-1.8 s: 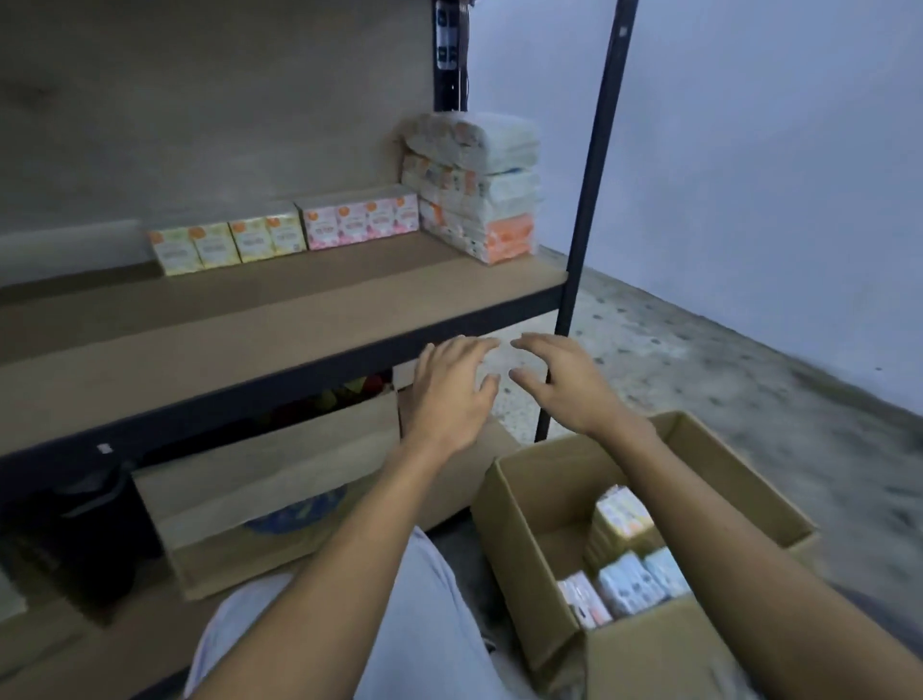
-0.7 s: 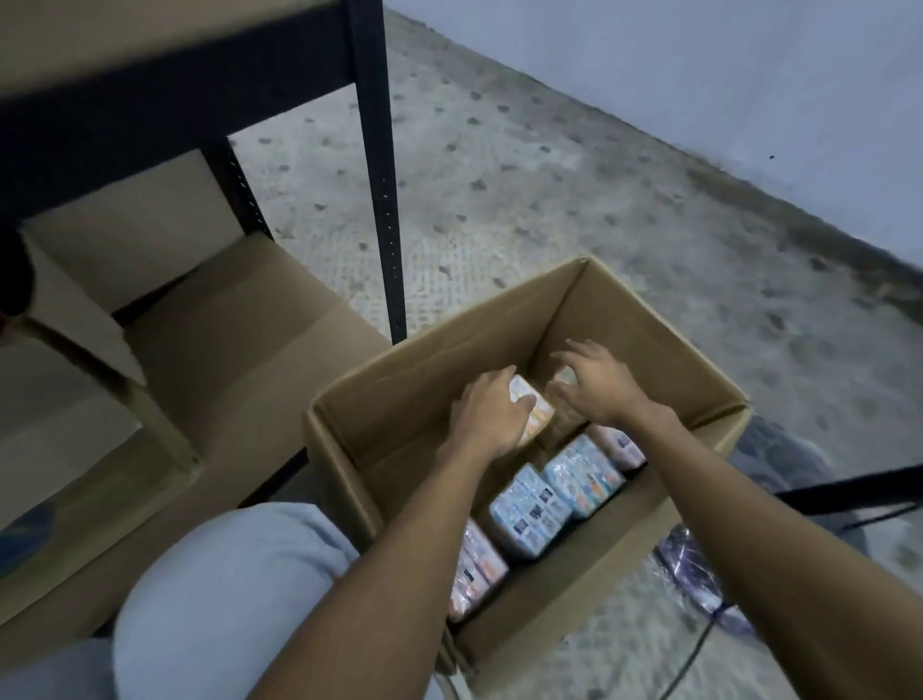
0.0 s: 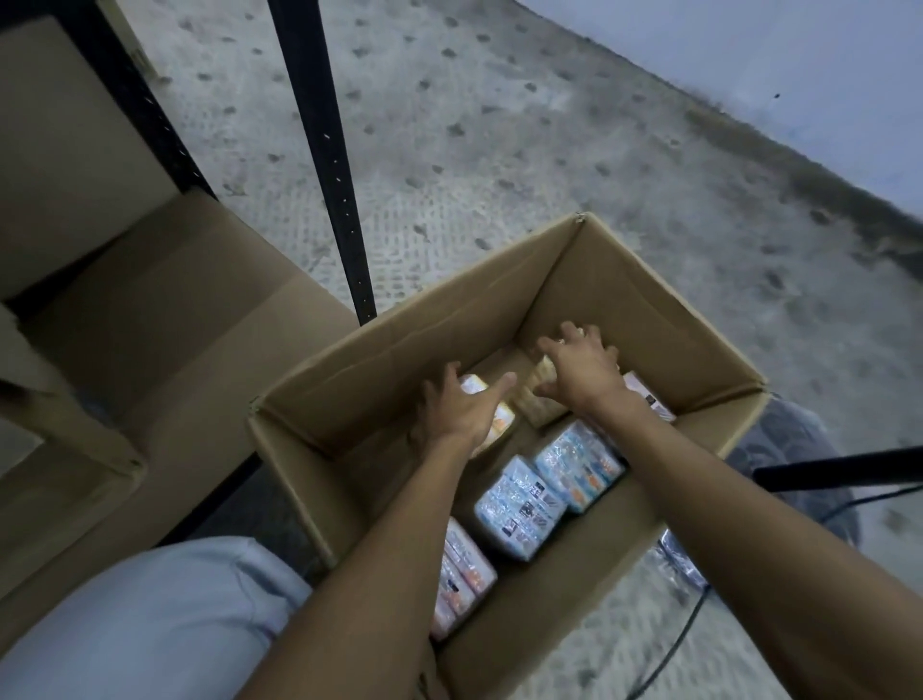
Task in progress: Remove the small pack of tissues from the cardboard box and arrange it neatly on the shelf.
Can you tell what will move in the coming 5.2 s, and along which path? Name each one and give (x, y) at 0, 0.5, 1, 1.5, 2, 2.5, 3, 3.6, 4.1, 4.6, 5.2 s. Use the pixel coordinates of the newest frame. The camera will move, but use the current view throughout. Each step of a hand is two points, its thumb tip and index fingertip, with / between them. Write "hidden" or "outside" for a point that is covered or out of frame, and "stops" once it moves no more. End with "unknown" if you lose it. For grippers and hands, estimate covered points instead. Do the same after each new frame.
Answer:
yellow tissue multipack: (486, 416) (474, 422) (455, 410) hidden hidden hidden hidden hidden hidden hidden hidden
yellow tissue multipack: (548, 390) (560, 390) (673, 394) hidden hidden hidden hidden hidden hidden hidden outside
left hand: (515, 373)/(461, 363) (490, 397)/(473, 384) (477, 367)/(451, 335) unknown
right hand: (536, 387)/(542, 349) (551, 377)/(558, 342) (625, 326)/(640, 275) unknown

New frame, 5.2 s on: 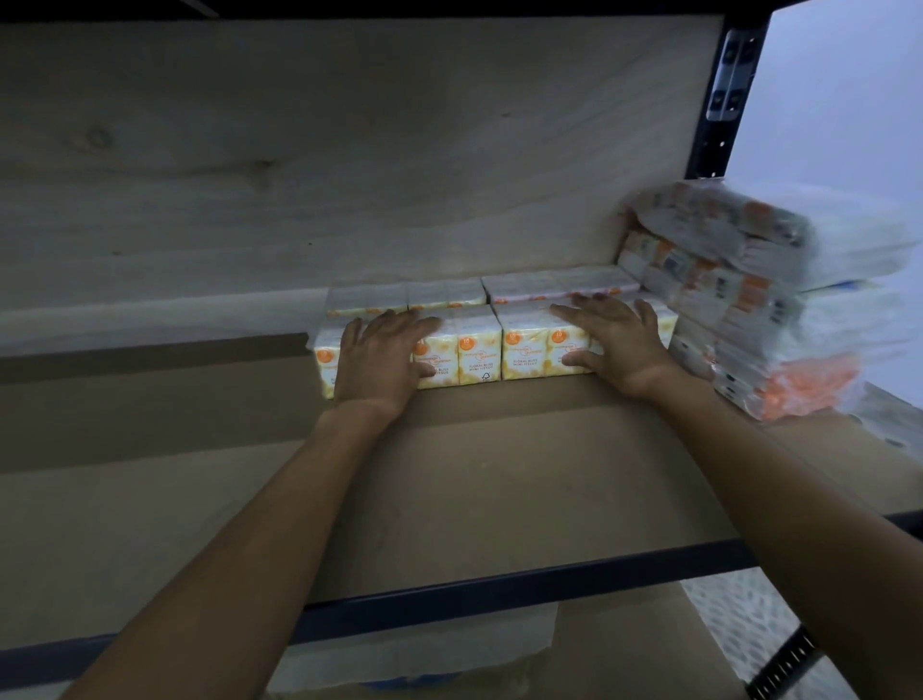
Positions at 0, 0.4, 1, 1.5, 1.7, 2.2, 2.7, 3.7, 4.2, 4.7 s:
yellow tissue multipack: (411, 351) (409, 347) (410, 346) (411, 343) (416, 331) stops
left hand: (431, 363)/(433, 309) (429, 359)/(433, 307) (434, 359)/(433, 304) (446, 368)/(442, 324) (479, 405)/(467, 358) (707, 615)/(686, 525) outside outside outside outside
right hand: (565, 352)/(558, 300) (562, 350)/(554, 296) (560, 347)/(555, 293) (564, 367)/(558, 317) (568, 405)/(569, 355) (740, 621)/(732, 558) outside outside outside outside

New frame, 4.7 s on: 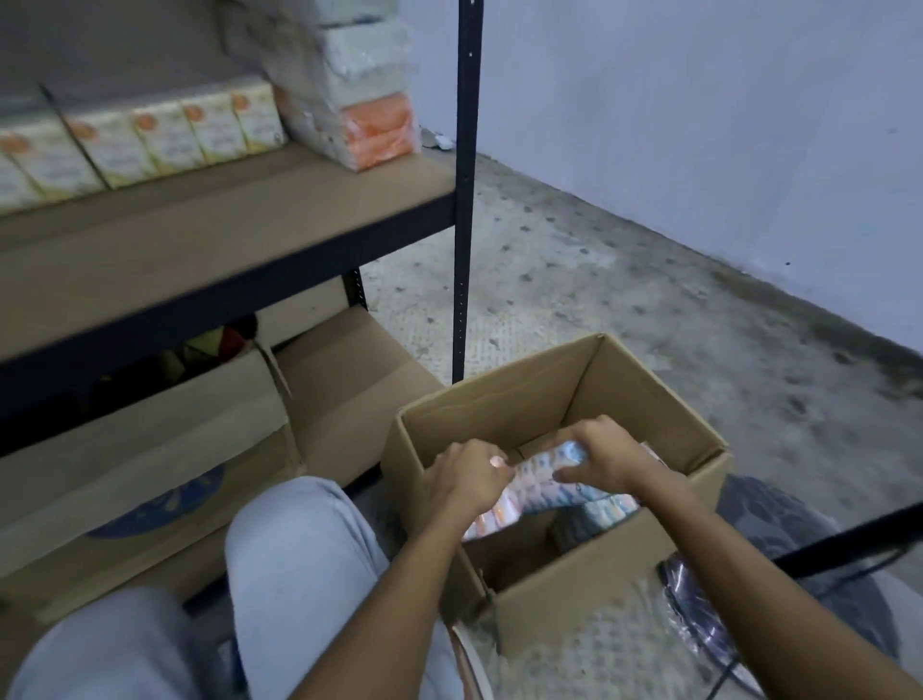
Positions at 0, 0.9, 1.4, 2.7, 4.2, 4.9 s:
pink tissue multipack: (493, 508) (172, 272) outside outside outside outside
blue tissue multipack: (560, 478) (465, 241) (167, 210) (232, 174) (215, 145) (219, 147)
left hand: (512, 463)/(508, 454) (208, 173)/(219, 152) outside outside outside outside
right hand: (550, 476)/(545, 448) (478, 233)/(471, 171) (233, 206)/(217, 139) (207, 201)/(177, 126) (194, 177)/(157, 113) (195, 174)/(153, 110)

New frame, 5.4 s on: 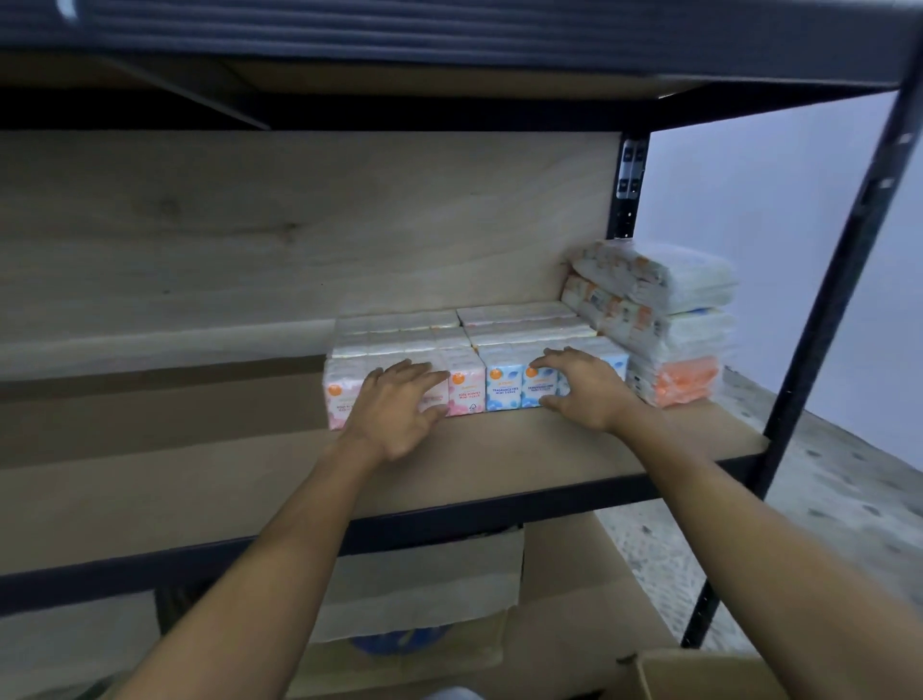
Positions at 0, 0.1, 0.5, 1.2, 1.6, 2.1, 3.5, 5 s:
blue tissue multipack: outside outside outside outside outside outside outside (402, 486)
pink tissue multipack: hidden hidden outside outside outside outside outside (576, 470)
left hand: (444, 400)/(445, 364) (463, 409)/(463, 376) (683, 540)/(688, 504) outside outside outside (796, 672)/(789, 658) (374, 471)/(390, 434)
right hand: (540, 400)/(532, 363) (548, 406)/(542, 374) (725, 544)/(714, 522) outside outside outside outside (619, 466)/(614, 431)

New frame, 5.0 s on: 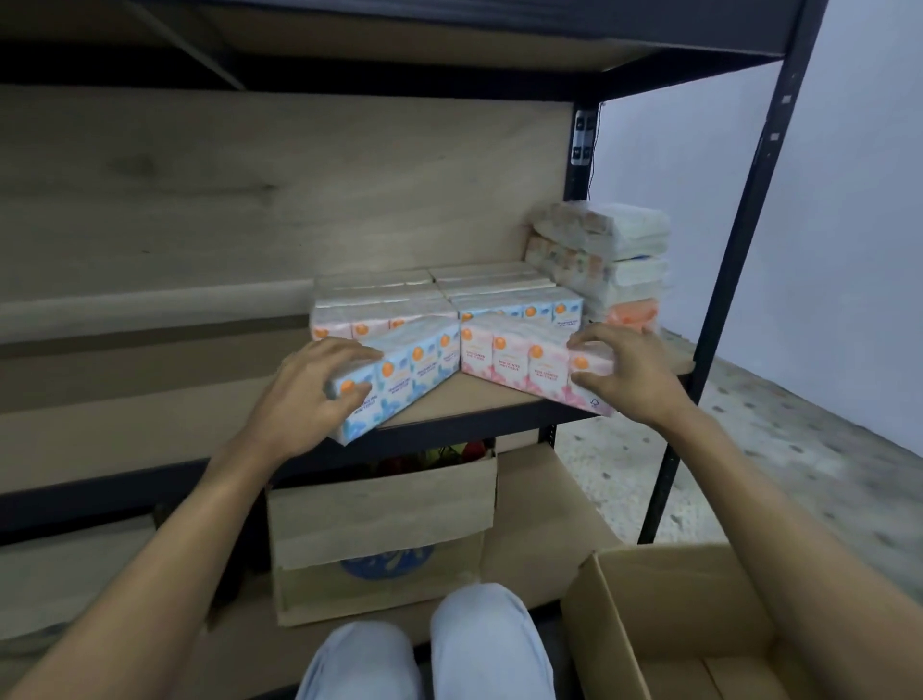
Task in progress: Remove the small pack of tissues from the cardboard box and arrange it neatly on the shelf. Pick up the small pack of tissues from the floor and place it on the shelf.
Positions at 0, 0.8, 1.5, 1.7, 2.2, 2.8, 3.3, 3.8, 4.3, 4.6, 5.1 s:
blue tissue multipack: (397, 374) (378, 367) (381, 366) (385, 362) (388, 357) (387, 357) (387, 356) (394, 356) stops
pink tissue multipack: (537, 362) (549, 356) (549, 352) (550, 348) (545, 341) (542, 342) (541, 339) (544, 337) stops
left hand: (368, 381)/(379, 355) (396, 374)/(400, 332) (412, 369)/(412, 328) (416, 365)/(416, 325) (418, 360)/(419, 321) (419, 355)/(418, 317) (420, 357)/(417, 313) (391, 377)/(383, 336) (343, 508)/(346, 467) (351, 621)/(353, 579) outside
right hand: (573, 376)/(569, 347) (522, 369)/(522, 323) (519, 370)/(519, 316) (523, 364)/(522, 314) (520, 356)/(516, 310) (517, 354)/(513, 309) (516, 355)/(511, 305) (501, 362)/(495, 317) (418, 481)/(416, 433) (393, 584)/(389, 540) outside

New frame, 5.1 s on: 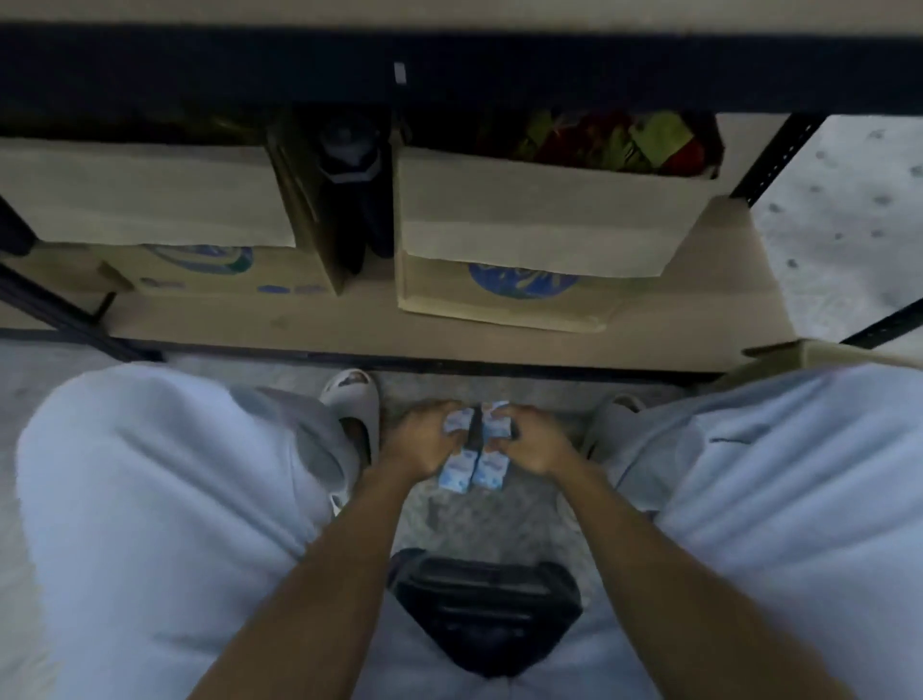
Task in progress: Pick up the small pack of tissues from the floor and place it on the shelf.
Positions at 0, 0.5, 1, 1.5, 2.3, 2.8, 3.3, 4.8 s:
small blue tissue packet: (457, 471) (459, 460) (460, 464) (464, 463) (463, 413) (423, 261) outside outside
small blue tissue packet: (490, 469) (491, 459) (491, 462) (496, 461) (512, 412) (495, 260) outside outside
left hand: (460, 421)/(461, 405) (462, 482)/(456, 460) (459, 488)/(459, 455) (469, 486)/(464, 457) (476, 444)/(469, 414) (446, 304)/(419, 260) (340, 5)/outside outside
right hand: (493, 436)/(495, 431) (480, 485)/(484, 465) (477, 475)/(485, 451) (482, 478)/(494, 455) (501, 440)/(510, 416) (478, 306)/(493, 260) outside outside

